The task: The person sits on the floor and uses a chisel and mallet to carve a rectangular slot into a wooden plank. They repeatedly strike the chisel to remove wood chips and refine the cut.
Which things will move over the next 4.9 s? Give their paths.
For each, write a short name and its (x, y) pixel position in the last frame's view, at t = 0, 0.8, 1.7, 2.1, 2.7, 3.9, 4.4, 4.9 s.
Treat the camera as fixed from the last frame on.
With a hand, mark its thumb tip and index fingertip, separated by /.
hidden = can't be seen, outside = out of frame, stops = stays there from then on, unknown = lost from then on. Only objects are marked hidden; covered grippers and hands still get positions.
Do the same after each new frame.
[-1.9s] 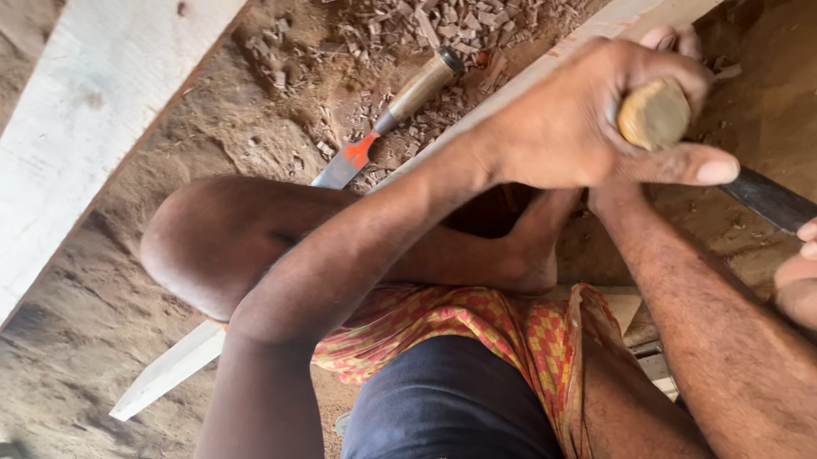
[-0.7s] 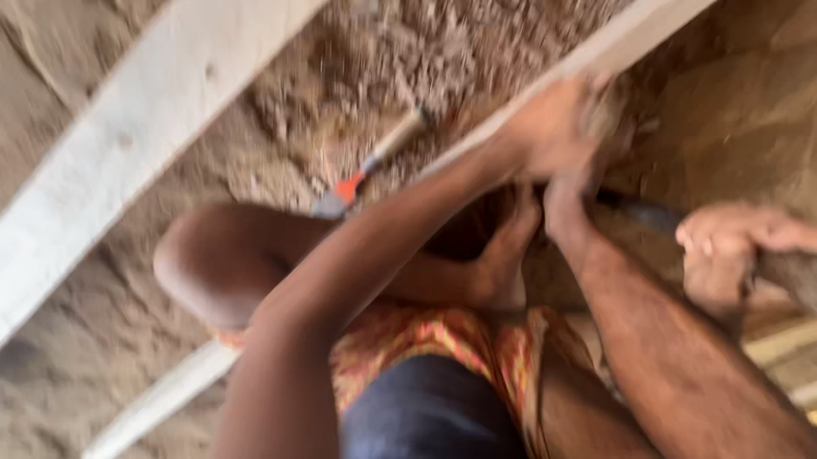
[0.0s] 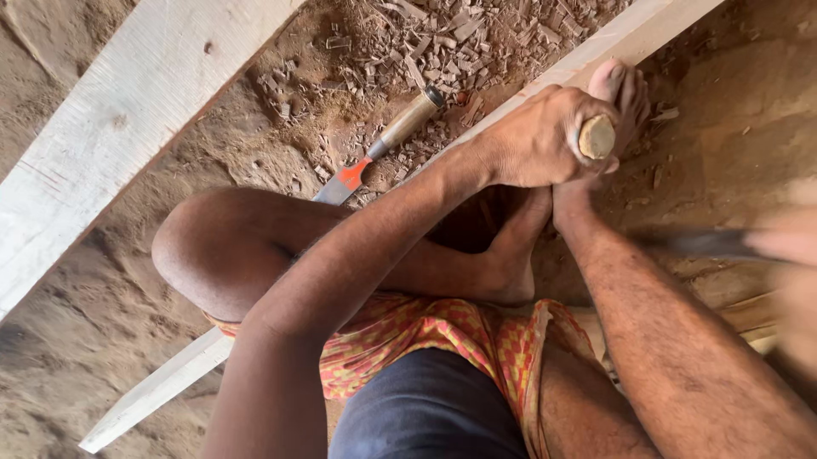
narrow chisel with plain wooden handle: (596, 138) (585, 157) (598, 119) (529, 188) (587, 141) (601, 79) (579, 140) (560, 149)
metal-headed mallet with dark handle: (728, 244) (707, 241) (748, 230) (739, 214) (708, 230) (726, 250) (704, 220) (749, 165)
left hand: (598, 170)/(603, 137) (598, 182)/(592, 166) (599, 148)/(604, 125) (589, 162)/(579, 139) (601, 171)/(594, 149) (601, 74)/(583, 98) (612, 171)/(591, 146) (575, 174)/(572, 155)
right hand: (572, 123)/(581, 127) (794, 272)/(761, 282) (586, 122)/(596, 114) (626, 85)/(623, 73) (584, 113)/(610, 83) (611, 92)/(581, 91) (601, 112)/(593, 90) (615, 102)/(618, 85)

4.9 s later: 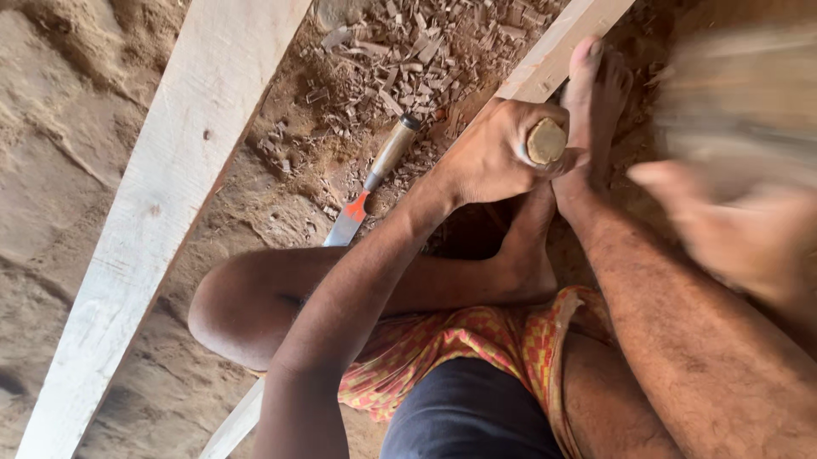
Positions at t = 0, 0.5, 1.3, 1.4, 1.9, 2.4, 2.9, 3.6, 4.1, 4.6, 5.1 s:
narrow chisel with plain wooden handle: (545, 143) (448, 253) (556, 123) (562, 115) (565, 118) (499, 215) (556, 72) (550, 121) (571, 56) (555, 123) (576, 116)
metal-headed mallet with dark handle: (740, 121) (654, 137) (718, 187) (744, 188) (790, 149) (715, 193) (768, 202) (674, 124) (763, 220) (791, 199) (812, 153)
left hand: (565, 164)/(560, 145) (540, 213)/(519, 210) (587, 146)/(574, 126) (585, 142)/(573, 122) (570, 151)/(565, 135) (566, 165)/(541, 168) (577, 89)/(564, 91) (564, 155)/(561, 137) (601, 75)/(582, 83) (577, 151)/(577, 120) (582, 137)/(578, 123)
right hand: (577, 91)/(588, 68) (589, 163)/(617, 122) (580, 72)/(559, 72) (591, 58)/(567, 62) (541, 94)/(550, 101) (629, 190)/(659, 168) (660, 132)/(658, 130) (570, 110)/(587, 81) (571, 75)/(575, 58) (552, 78)/(564, 49) (541, 114)/(563, 92)

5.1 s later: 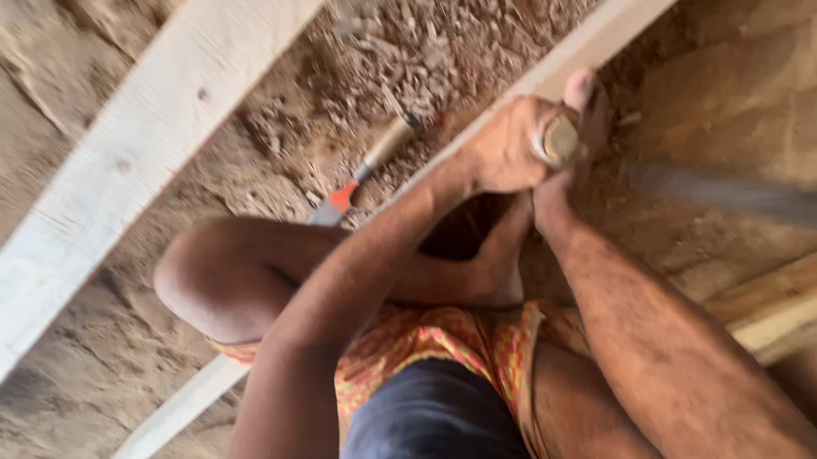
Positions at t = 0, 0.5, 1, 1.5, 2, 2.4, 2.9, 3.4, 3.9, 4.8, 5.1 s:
narrow chisel with plain wooden handle: (559, 140) (539, 143) (550, 117) (534, 157) (553, 142) (562, 139) (553, 119) (549, 131) (523, 137) (519, 149) (562, 142)
metal-headed mallet with dark handle: (747, 195) (724, 220) (723, 251) (664, 221) (696, 157) (757, 132) (705, 179) (674, 180) (651, 178) (680, 207) (685, 212)
left hand: (563, 159)/(560, 147) (558, 171)/(534, 161) (591, 109)/(574, 111) (552, 184)/(543, 166) (570, 175)/(570, 157) (566, 168)/(579, 153) (585, 144)/(559, 148) (586, 116)/(575, 125) (579, 105)/(571, 110) (550, 181)/(546, 150) (592, 176)/(579, 148)
right hand: (529, 134)/(548, 118) (669, 197)/(704, 186) (689, 236)/(717, 222) (706, 222)/(736, 217) (668, 192)/(662, 195) (518, 129)/(522, 126) (646, 170)/(666, 164) (707, 155)/(699, 152) (667, 107)/(636, 128) (735, 209)/(765, 203) (728, 214)/(757, 208)

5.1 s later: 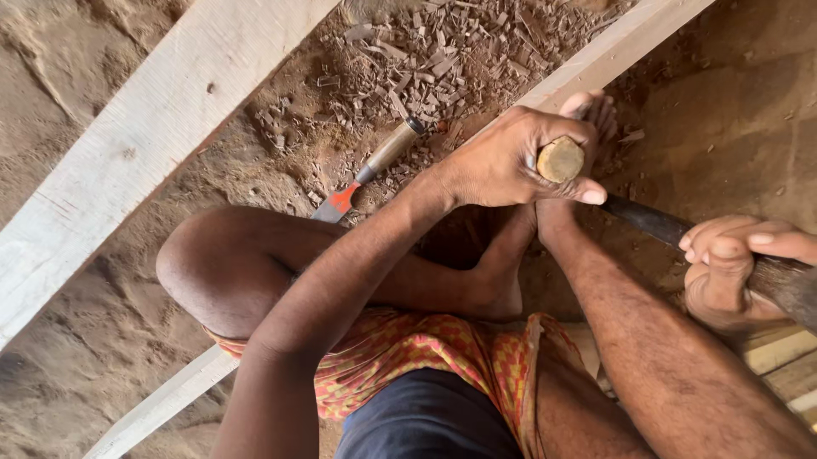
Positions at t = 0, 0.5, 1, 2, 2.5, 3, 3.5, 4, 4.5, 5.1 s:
narrow chisel with plain wooden handle: (559, 161) (531, 153) (532, 141) (528, 139) (591, 84) (528, 150) (555, 165) (537, 139) (532, 130) (549, 125)
metal-headed mallet with dark handle: (679, 235) (655, 169) (634, 128) (666, 199) (662, 189) (692, 225) (700, 219) (751, 193) (710, 121) (684, 160)
left hand: (587, 195)/(576, 167) (565, 183)/(577, 160) (548, 174)/(564, 137) (577, 123)/(558, 132) (638, 94)/(593, 92) (572, 173)/(549, 166) (587, 198)/(561, 176) (545, 158)/(550, 142) (554, 154)/(554, 137) (577, 156)/(551, 160)
right hand: (721, 239)/(749, 234) (600, 215)/(621, 176) (565, 177)/(584, 142) (718, 155)/(693, 148) (701, 153)/(724, 151) (760, 221)/(793, 229) (732, 196)/(738, 175) (576, 84)/(562, 78) (568, 116)/(578, 76) (628, 152)/(632, 143)

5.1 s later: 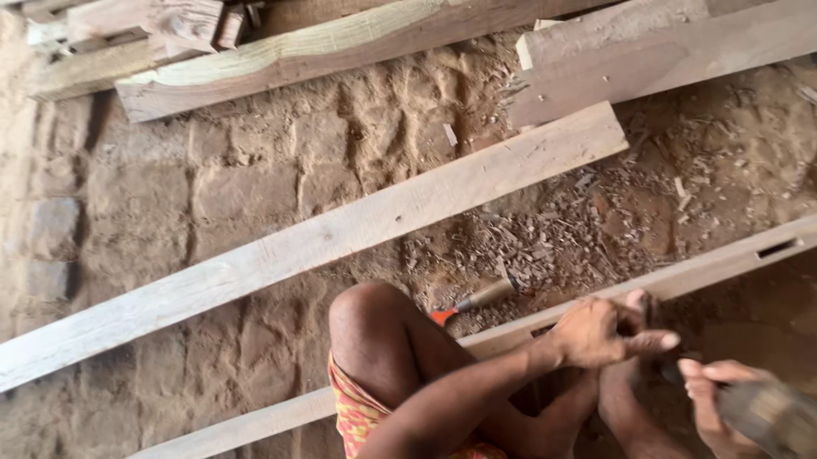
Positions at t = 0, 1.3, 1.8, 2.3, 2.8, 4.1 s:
narrow chisel with plain wooden handle: (623, 328) (636, 331) (613, 337) (678, 321) (475, 294) (582, 296)
metal-headed mallet with dark handle: (747, 402) (714, 399) (729, 411) (744, 422) outside (763, 454)
long wooden plank with rectangular slots: (536, 325) (536, 325) (536, 325) (536, 325) (596, 321) (498, 321)
left hand: (646, 357)/(622, 357) (651, 336)/(630, 345) (650, 347)/(627, 352) (707, 334)/(680, 325) (560, 353)/(562, 307) (631, 313)/(622, 302)
right hand: (692, 378)/(696, 371) (631, 312)/(628, 317) (777, 408)/(784, 402) (767, 383)/(792, 386) (772, 440)/(810, 458) (647, 327)/(650, 320)

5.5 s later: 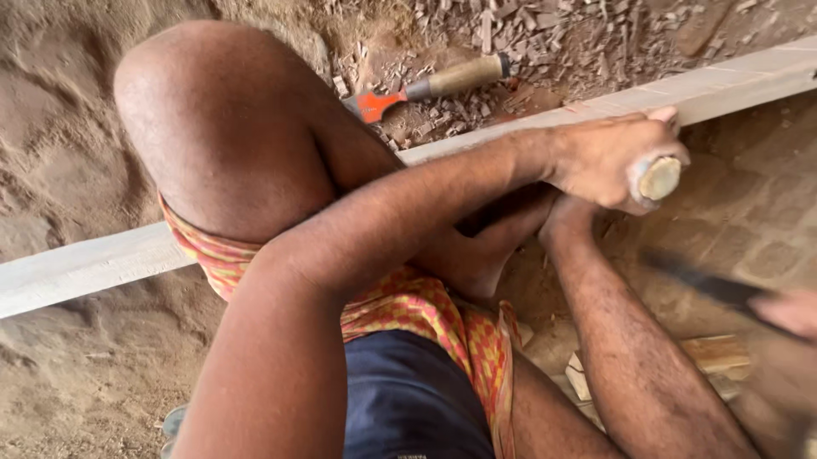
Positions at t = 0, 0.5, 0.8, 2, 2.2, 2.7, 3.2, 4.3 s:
narrow chisel with plain wooden handle: (657, 179) (661, 156) (624, 163) outside (358, 31) stops
metal-headed mallet with dark handle: (740, 296) (671, 256) (666, 277) (709, 261) (719, 259) (707, 247) (710, 280) (750, 330)
wide chisel with orange neck and black-ringed handle: (417, 91) (417, 91) (417, 91) (417, 91) (417, 91) (461, 118) outside (772, 222)
left hand: (644, 211)/(689, 170) (646, 202)/(621, 187) (595, 184)/(587, 178) outside (472, 19)/outside (487, 31)/(478, 9) outside (766, 286)/(812, 256)
right hand: (567, 145)/(561, 155) (694, 250)/(714, 249) (719, 304)/(692, 306) (705, 119)/(692, 105) (792, 221)/outside (772, 224)/(802, 226) (794, 299)/(759, 303) (813, 323)/(752, 324)

